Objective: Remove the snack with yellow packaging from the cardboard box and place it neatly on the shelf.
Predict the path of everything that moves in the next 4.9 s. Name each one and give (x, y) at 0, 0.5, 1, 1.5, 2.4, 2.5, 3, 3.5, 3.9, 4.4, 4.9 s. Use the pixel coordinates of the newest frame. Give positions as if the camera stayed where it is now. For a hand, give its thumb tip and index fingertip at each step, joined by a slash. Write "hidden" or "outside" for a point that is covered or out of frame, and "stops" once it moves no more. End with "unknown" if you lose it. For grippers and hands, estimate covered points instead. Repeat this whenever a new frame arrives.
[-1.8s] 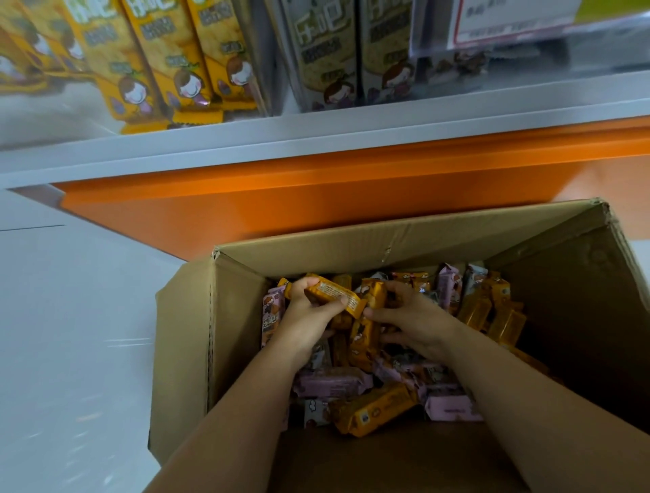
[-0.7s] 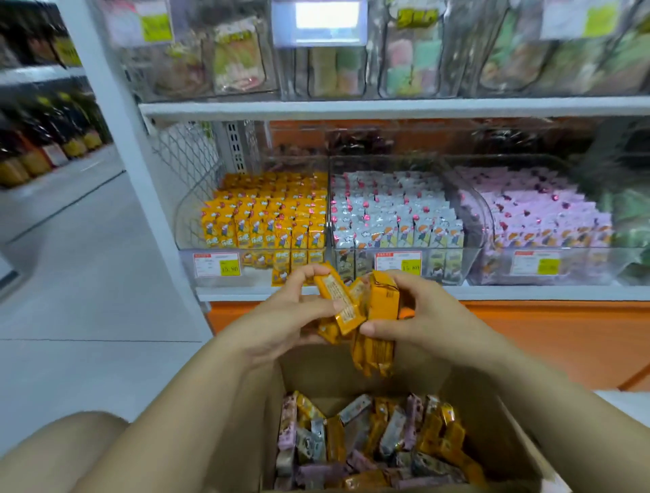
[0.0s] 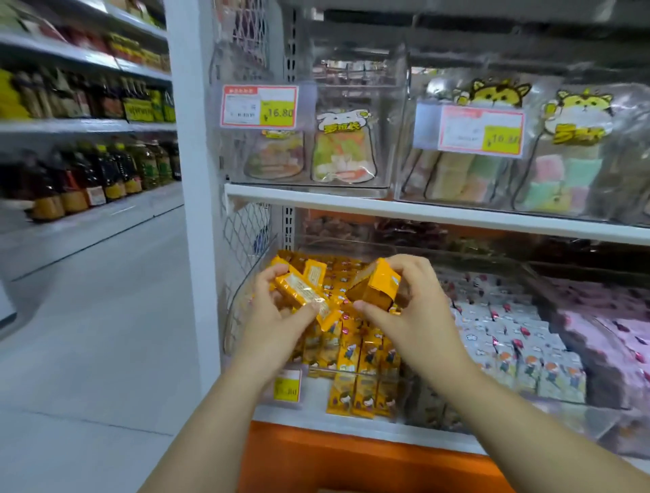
yellow snack pack: (305, 295) (302, 289) (313, 282) (325, 287) (293, 283) (285, 287) (293, 329) (303, 343) (299, 348) stops
yellow snack pack: (314, 276) (309, 275) (322, 265) (351, 279) (317, 275) (325, 266) (318, 336) (319, 354) stops
yellow snack pack: (376, 286) (349, 287) hidden hidden hidden hidden hidden (349, 305) (354, 294) (318, 303) (305, 308)
yellow snack pack: (360, 291) (357, 314) (354, 338) (351, 364) (351, 364) (351, 364) (351, 364) (351, 364) (351, 364) (351, 364) (367, 365)
left hand: (319, 301)/(294, 262) (319, 299)/(298, 265) (338, 305)/(282, 238) (323, 291)/(307, 260) (323, 296)/(288, 262) (305, 287)/(276, 262) (301, 320)/(294, 282) (303, 331)/(306, 303) (305, 305)/(305, 278) (295, 287)/(291, 274) (292, 302)/(285, 297)
right hand: (353, 304)/(371, 271) (342, 299)/(336, 266) (329, 312)/(325, 266) (349, 286)/(337, 276) (321, 300)/(319, 259) (332, 284)/(331, 248) (314, 318)/(318, 295) (353, 321)/(333, 287) (365, 293)/(357, 283) (350, 312)/(345, 274) (378, 357)/(369, 325)

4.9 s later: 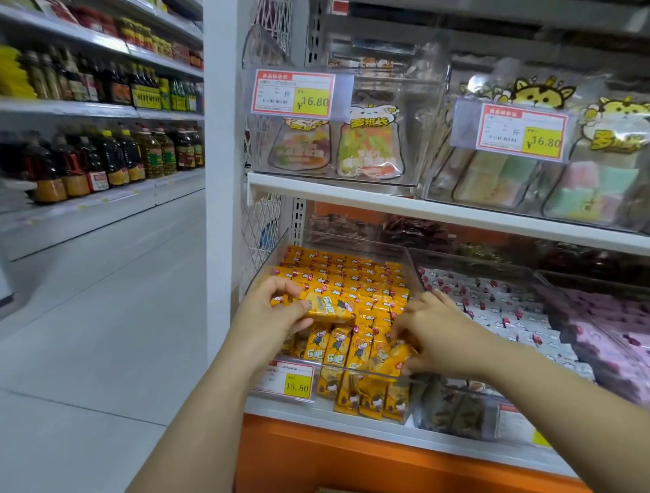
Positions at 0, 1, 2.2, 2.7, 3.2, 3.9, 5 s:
yellow snack pack: (323, 307) (316, 280) (265, 325) hidden hidden hidden hidden
yellow snack pack: (386, 369) (344, 301) (281, 330) hidden hidden hidden hidden
left hand: (309, 300)/(303, 294) (302, 288)/(289, 250) (250, 308)/(264, 294) (309, 367)/(324, 349) outside outside outside
right hand: (394, 362)/(385, 328) (351, 285)/(357, 271) (282, 326)/(290, 296) (352, 369)/(350, 351) outside outside outside

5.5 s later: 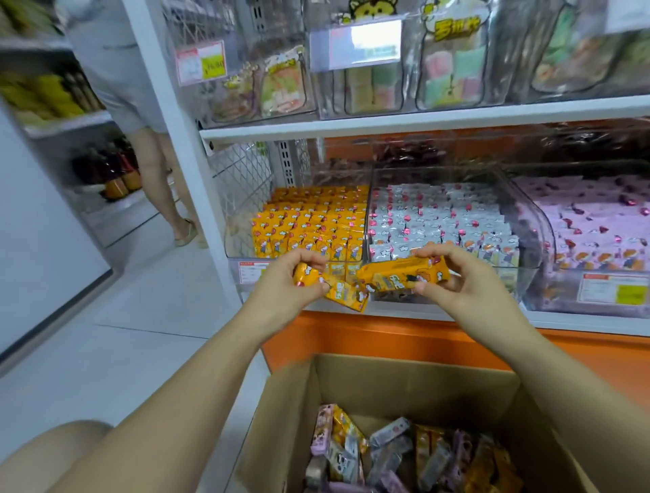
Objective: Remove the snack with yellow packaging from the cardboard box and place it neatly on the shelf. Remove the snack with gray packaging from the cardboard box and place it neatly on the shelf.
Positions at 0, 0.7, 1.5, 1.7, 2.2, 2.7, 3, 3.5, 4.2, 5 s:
yellow snack pack: (331, 288) (243, 230) (252, 229) (232, 231) hidden hidden hidden hidden hidden hidden
yellow snack pack: (402, 274) (326, 230) (292, 223) (262, 219) (242, 243) hidden hidden hidden hidden hidden
gray snack pack: (390, 432) (390, 432) (390, 432) (390, 432) (390, 432) (390, 432) (390, 432) (390, 432) (397, 426) (413, 411)
gray snack pack: hidden hidden hidden hidden hidden hidden hidden (385, 452) (396, 447) (406, 425)
gray snack pack: hidden hidden hidden hidden hidden (428, 454) (428, 454) (428, 454) (419, 478) (421, 445)
left hand: (329, 284)/(329, 263) (240, 231)/(258, 202) (247, 240)/(267, 215) (223, 228)/(241, 210) (214, 235)/(234, 223) (254, 257)/(266, 247) (323, 349)/(333, 343) (364, 423)/(371, 413) (396, 440)/(392, 429) (410, 434)/(410, 417)
right hand: (412, 284)/(411, 256) (345, 244)/(337, 220) (314, 230)/(303, 203) (273, 220)/(271, 193) (244, 250)/(247, 247) (291, 267)/(279, 253) (386, 356)/(374, 340) (462, 451)/(452, 439) (436, 462)/(435, 462) (422, 433)/(420, 414)

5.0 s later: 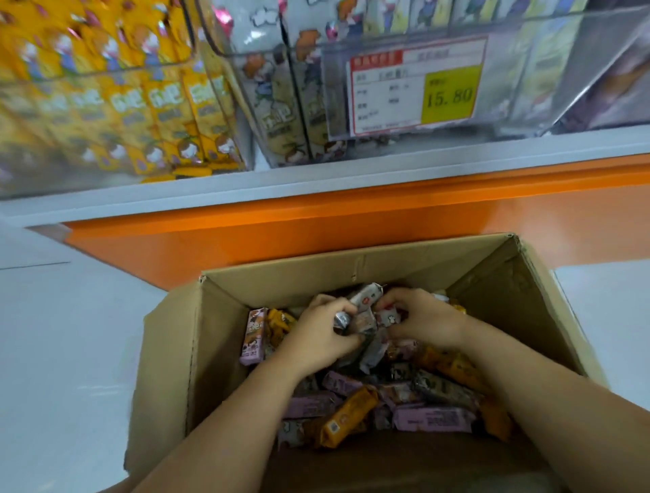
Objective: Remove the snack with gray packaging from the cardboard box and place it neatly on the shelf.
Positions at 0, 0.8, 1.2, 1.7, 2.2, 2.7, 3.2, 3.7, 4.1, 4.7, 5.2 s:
gray snack pack: (364, 300) (356, 18) outside outside hidden outside outside outside outside (428, 37) (419, 26)
gray snack pack: (357, 330) (322, 243) hidden hidden hidden hidden hidden hidden outside (503, 22) (495, 29)
gray snack pack: (378, 344) hidden outside outside hidden hidden hidden hidden hidden hidden hidden
left hand: (364, 334)/(361, 314) (342, 179)/(332, 104) unknown

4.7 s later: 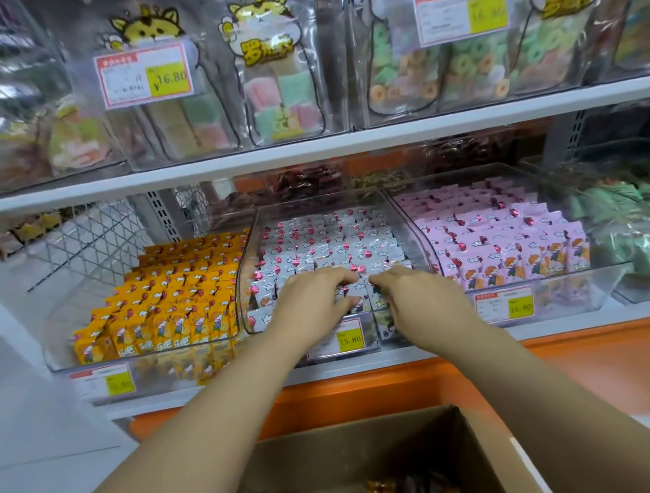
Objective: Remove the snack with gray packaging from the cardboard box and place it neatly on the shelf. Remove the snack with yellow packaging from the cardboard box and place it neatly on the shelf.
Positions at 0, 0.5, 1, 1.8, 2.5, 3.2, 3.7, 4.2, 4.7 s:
yellow snack pack: hidden outside outside outside outside (393, 474) (354, 417) (233, 408) (44, 319)
yellow snack pack: hidden outside outside outside outside (424, 438) (401, 368) (277, 363) (98, 317)
left hand: (360, 291)/(357, 267) (337, 320)/(346, 305) outside/(346, 486) outside outside (365, 444)/(373, 451) (306, 369)/(315, 377) (239, 371)/(239, 327) (90, 313)/(97, 279)
right hand: (391, 287)/(360, 263) (416, 345)/(397, 312) outside outside (431, 481)/(420, 462) (432, 437)/(436, 424) (435, 382)/(431, 365) (292, 398)/(282, 372) (104, 327)/(92, 286)

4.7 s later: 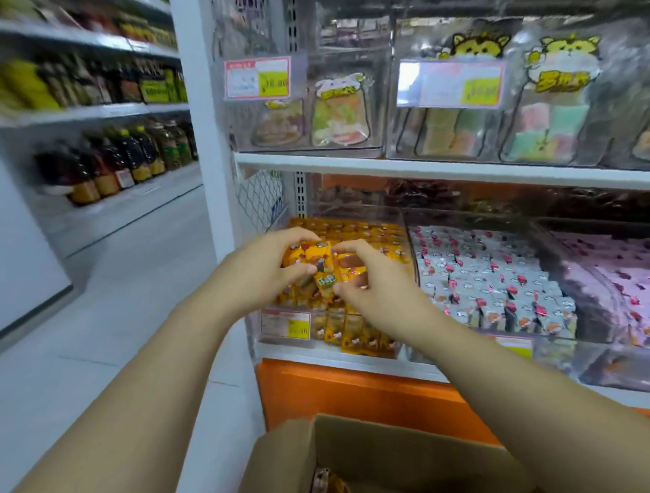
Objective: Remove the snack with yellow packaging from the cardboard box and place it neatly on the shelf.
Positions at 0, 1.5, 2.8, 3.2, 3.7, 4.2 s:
yellow snack pack: outside outside outside outside outside (443, 441)
left hand: (316, 265)/(322, 239) (373, 437)/(382, 431) outside outside outside (447, 458)/(436, 426)
right hand: (331, 280)/(326, 244) (447, 458)/(434, 432) outside outside outside (471, 473)/(464, 431)

